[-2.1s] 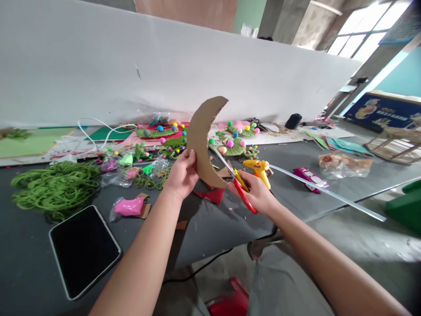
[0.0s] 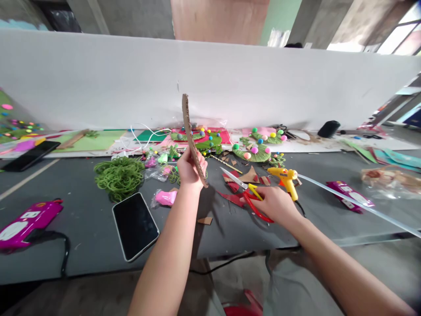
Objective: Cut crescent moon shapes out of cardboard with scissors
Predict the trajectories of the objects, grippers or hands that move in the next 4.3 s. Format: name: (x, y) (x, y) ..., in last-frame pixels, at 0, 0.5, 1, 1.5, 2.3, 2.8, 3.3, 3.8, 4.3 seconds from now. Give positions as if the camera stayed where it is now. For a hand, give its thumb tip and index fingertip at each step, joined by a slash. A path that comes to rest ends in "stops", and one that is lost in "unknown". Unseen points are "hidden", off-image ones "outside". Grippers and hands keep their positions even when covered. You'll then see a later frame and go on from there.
cardboard crescent moon: (190, 142) (213, 153) (183, 147) (191, 148) (204, 154) (208, 155) (215, 159) (209, 158) (199, 152)
red and yellow scissors: (249, 193) (228, 211) stops
green utility knife: hidden hidden hidden (181, 153) (233, 160) (235, 160) (246, 160) (251, 160) (246, 167)
left hand: (191, 145)/(195, 152) (213, 152)/(214, 160) (183, 144)/(190, 155) (195, 148)/(197, 155) (201, 151)/(206, 155) (206, 154)/(211, 158) (210, 149)/(214, 155) (203, 154)/(194, 146) (193, 154)/(186, 148)
right hand: (244, 198)/(259, 205) (232, 207)/(230, 204) unknown

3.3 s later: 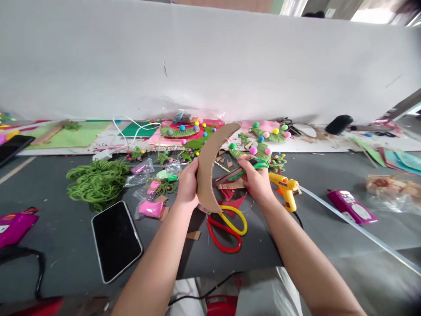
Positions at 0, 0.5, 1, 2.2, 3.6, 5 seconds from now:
cardboard crescent moon: (206, 169) (200, 167) (189, 158) (194, 158) (212, 191) (212, 189)
green utility knife: (242, 171) (248, 172) (242, 178) (248, 178) (242, 170) (230, 169)
left hand: (200, 157)/(205, 163) (192, 164)/(183, 152) (181, 161)/(173, 154) (186, 162)/(180, 156) (214, 181)/(206, 170) (208, 176)/(210, 171)
right hand: (239, 158)/(241, 167) (244, 160)/(243, 164) (239, 168)/(242, 177) (242, 171)/(247, 180) (241, 161)/(239, 170) (219, 166)/(224, 168)

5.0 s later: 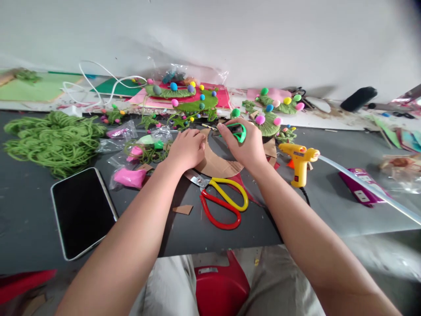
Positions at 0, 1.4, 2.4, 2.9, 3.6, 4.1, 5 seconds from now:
green utility knife: (232, 131) (234, 139) (233, 141) (232, 145) (236, 147) (242, 149) (244, 141)
left hand: (203, 144)/(206, 140) (204, 141)/(204, 132) (205, 143)/(205, 132) (205, 143)/(206, 132) (205, 142)/(207, 132) (205, 141)/(206, 132) (207, 142)/(206, 136)
right hand: (218, 125)/(224, 131) (220, 134)/(224, 139) (219, 141)/(221, 141) (218, 147)/(219, 145) (218, 150)/(225, 149) (226, 153)/(228, 153) (218, 145)/(219, 148)

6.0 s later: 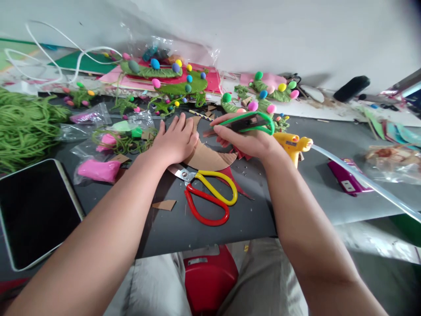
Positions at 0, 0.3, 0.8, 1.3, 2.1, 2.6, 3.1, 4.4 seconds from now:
cardboard crescent moon: (199, 155) (199, 155) (198, 155) (194, 152) (182, 163) (183, 150) (158, 142) (161, 133)
green utility knife: (245, 124) (236, 129) (252, 125) (232, 132) (260, 100) (241, 106) (233, 114) (240, 111)
left hand: (196, 131)/(191, 119) (196, 132)/(191, 119) (196, 132)/(191, 120) (197, 138)/(183, 114) (188, 98)/(190, 103) (194, 93)/(189, 121) (178, 101)/(190, 106) (186, 127)/(197, 126)
right hand: (214, 128)/(210, 128) (208, 135)/(207, 137) (220, 138)/(219, 137) (216, 129)/(210, 121) (232, 96)/(229, 100) (240, 102)/(213, 99) (225, 119)/(208, 107) (225, 116)/(219, 100)

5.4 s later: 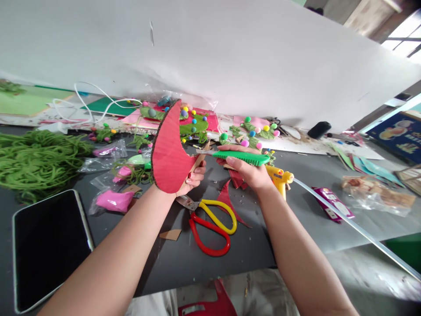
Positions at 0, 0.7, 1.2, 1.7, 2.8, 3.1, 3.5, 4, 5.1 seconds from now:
cardboard crescent moon: (174, 165) (170, 169) (169, 168) (175, 168) (208, 176) (210, 182) (210, 189) (204, 196) (205, 191)
green utility knife: (238, 157) (242, 157) (250, 151) (244, 154) (260, 159) (250, 159) (253, 151) (255, 154) (239, 157)
left hand: (197, 159)/(202, 163) (196, 163)/(203, 163) (195, 165)/(202, 162) (196, 164)/(204, 165) (207, 134)/(200, 143) (213, 141)/(203, 149) (212, 140)/(205, 150) (208, 137)/(203, 154) (211, 140)/(204, 153)
right hand: (227, 161)/(220, 145) (231, 159)/(223, 144) (240, 152)/(232, 139) (233, 157)/(227, 144) (233, 153)/(230, 151) (226, 155)/(225, 159) (230, 153)/(231, 158) (224, 155)/(221, 156) (218, 169)/(219, 174)

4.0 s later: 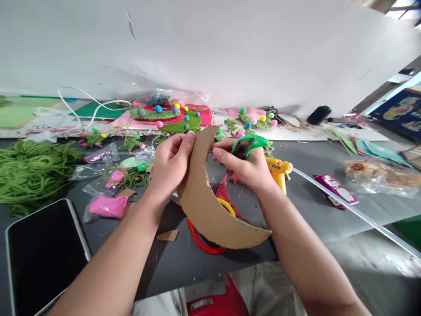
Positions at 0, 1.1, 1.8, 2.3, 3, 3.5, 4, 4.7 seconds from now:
cardboard crescent moon: (198, 195) (198, 189) (205, 182) (207, 181) (200, 178) (202, 182) (197, 177) (197, 179)
green utility knife: (247, 147) (231, 151) (235, 147) (236, 148) (235, 150) (229, 148) (235, 146) (225, 152)
left hand: (196, 132)/(194, 151) (200, 136)/(195, 150) (209, 145)/(204, 153) (213, 148)/(208, 155) (204, 142)/(200, 150) (211, 147)/(204, 155) (204, 143)/(199, 149) (206, 144)/(195, 152)
right hand: (214, 151)/(212, 151) (210, 166)/(212, 170) (216, 157)/(220, 161) (218, 157)/(224, 161) (211, 158)/(213, 162) (216, 162)/(221, 166) (220, 158)/(221, 161) (216, 171)/(217, 173)

